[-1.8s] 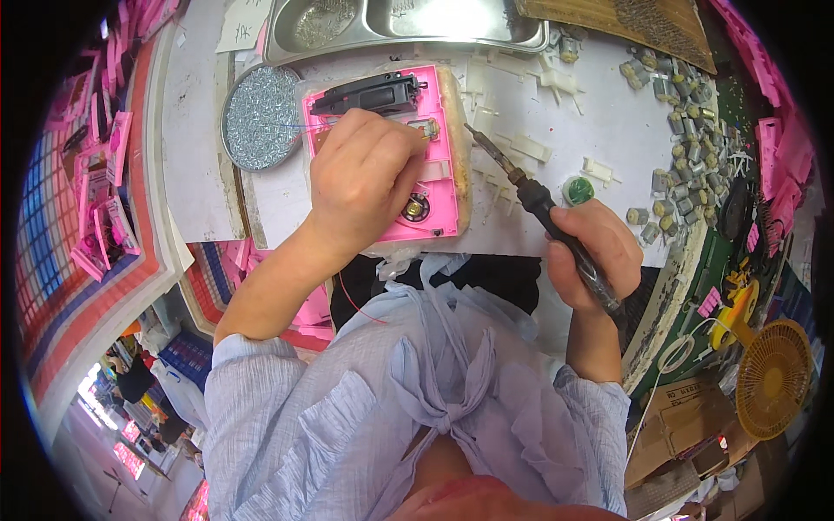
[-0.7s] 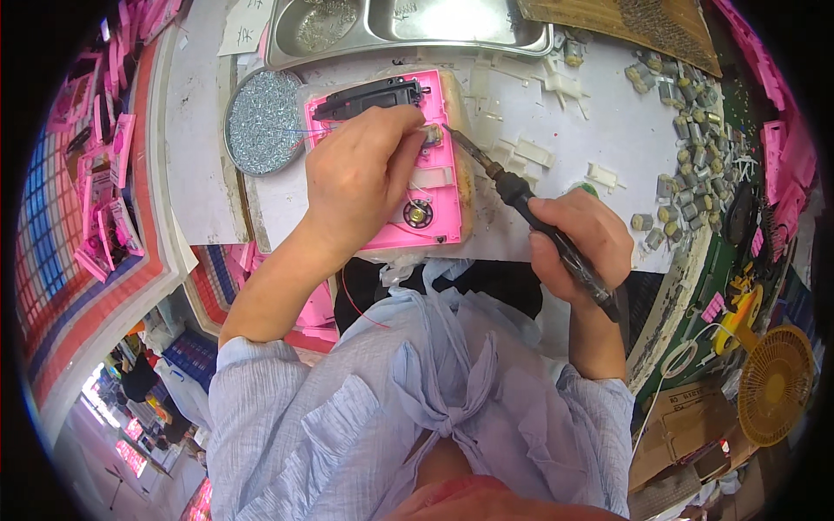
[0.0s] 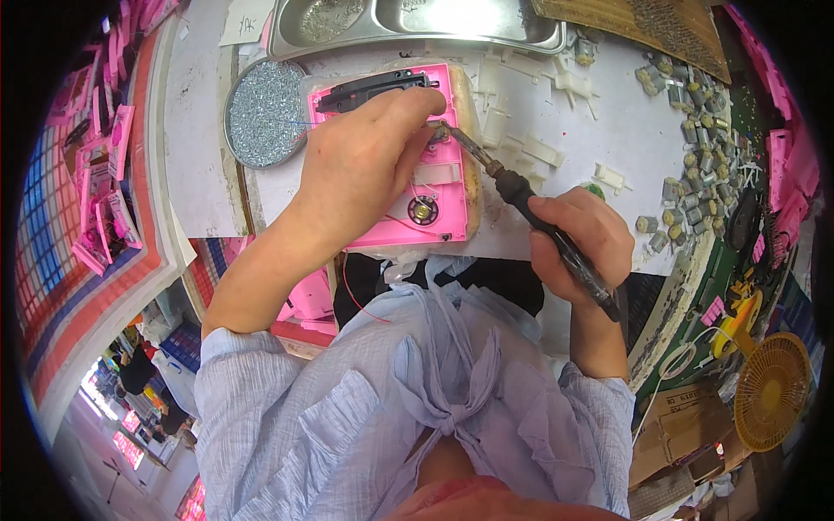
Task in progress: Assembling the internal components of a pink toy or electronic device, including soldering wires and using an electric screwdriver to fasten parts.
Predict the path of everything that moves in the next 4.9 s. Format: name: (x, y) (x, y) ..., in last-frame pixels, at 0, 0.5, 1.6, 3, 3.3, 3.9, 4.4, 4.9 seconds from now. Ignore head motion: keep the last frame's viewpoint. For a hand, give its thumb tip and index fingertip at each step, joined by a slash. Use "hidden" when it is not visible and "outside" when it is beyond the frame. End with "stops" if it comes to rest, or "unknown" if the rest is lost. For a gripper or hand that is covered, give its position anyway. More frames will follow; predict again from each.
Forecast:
black soldering iron: (524, 199) (523, 200) (556, 196) (416, 63) (428, 78) (477, 187) (469, 178) (468, 182)
thin red wire: hidden hidden (340, 122) (377, 113) stops
left hand: (425, 131)/(435, 105) (424, 129)/(431, 108) (339, 135)/(323, 104) (374, 129)/(373, 123) (374, 134)/(362, 126) (373, 125)/(359, 123) stops
right hand: (530, 226)/(538, 201) (529, 229)/(539, 202) (561, 231)/(575, 202) (392, 119)/(378, 48) (412, 133)/(397, 73) (482, 210)/(485, 178) (474, 200)/(471, 175) (473, 205)/(470, 179)

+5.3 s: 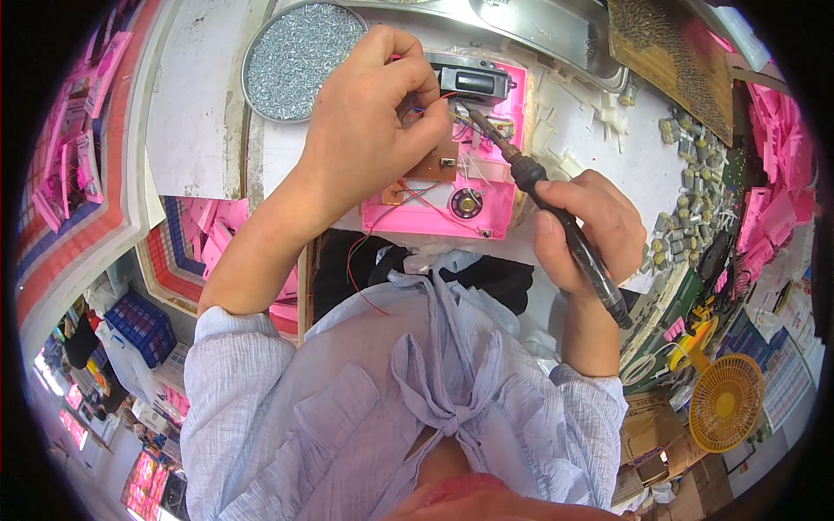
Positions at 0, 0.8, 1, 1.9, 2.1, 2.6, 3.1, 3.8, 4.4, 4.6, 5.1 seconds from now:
black soldering iron: (538, 185) (537, 179) (536, 179) (589, 208) (617, 207) (619, 214) (584, 248) (559, 243) (573, 245) stops
left hand: (435, 102)/(422, 95) (438, 103)/(424, 97) (439, 102)/(426, 96) (434, 104)/(421, 89) (468, 180)/(480, 166) (459, 183)/(468, 176) (448, 179)/(448, 169) (449, 180)/(449, 170) (450, 179)/(450, 173) (447, 181)/(456, 174) (454, 188)/(456, 181)
right hand: (534, 205)/(549, 184) (533, 197)/(544, 174) (534, 197)/(546, 174) (589, 226)/(611, 207) (615, 232)/(635, 214) (616, 234)/(634, 213) (596, 261)/(600, 241) (561, 253)/(568, 235) (579, 260)/(586, 237) (583, 263)/(589, 240) (577, 266)/(583, 242)

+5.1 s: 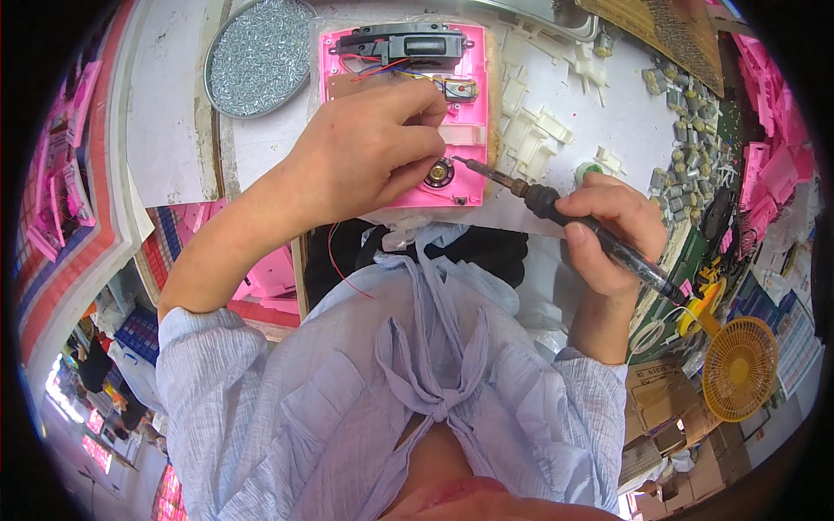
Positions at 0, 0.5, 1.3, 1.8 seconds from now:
black soldering iron: (553, 208) (562, 209) (567, 143) (555, 140)
right hand: (562, 226)/(566, 200) (569, 225)/(576, 200) (505, 192)/(539, 144) (500, 183)/(534, 140)

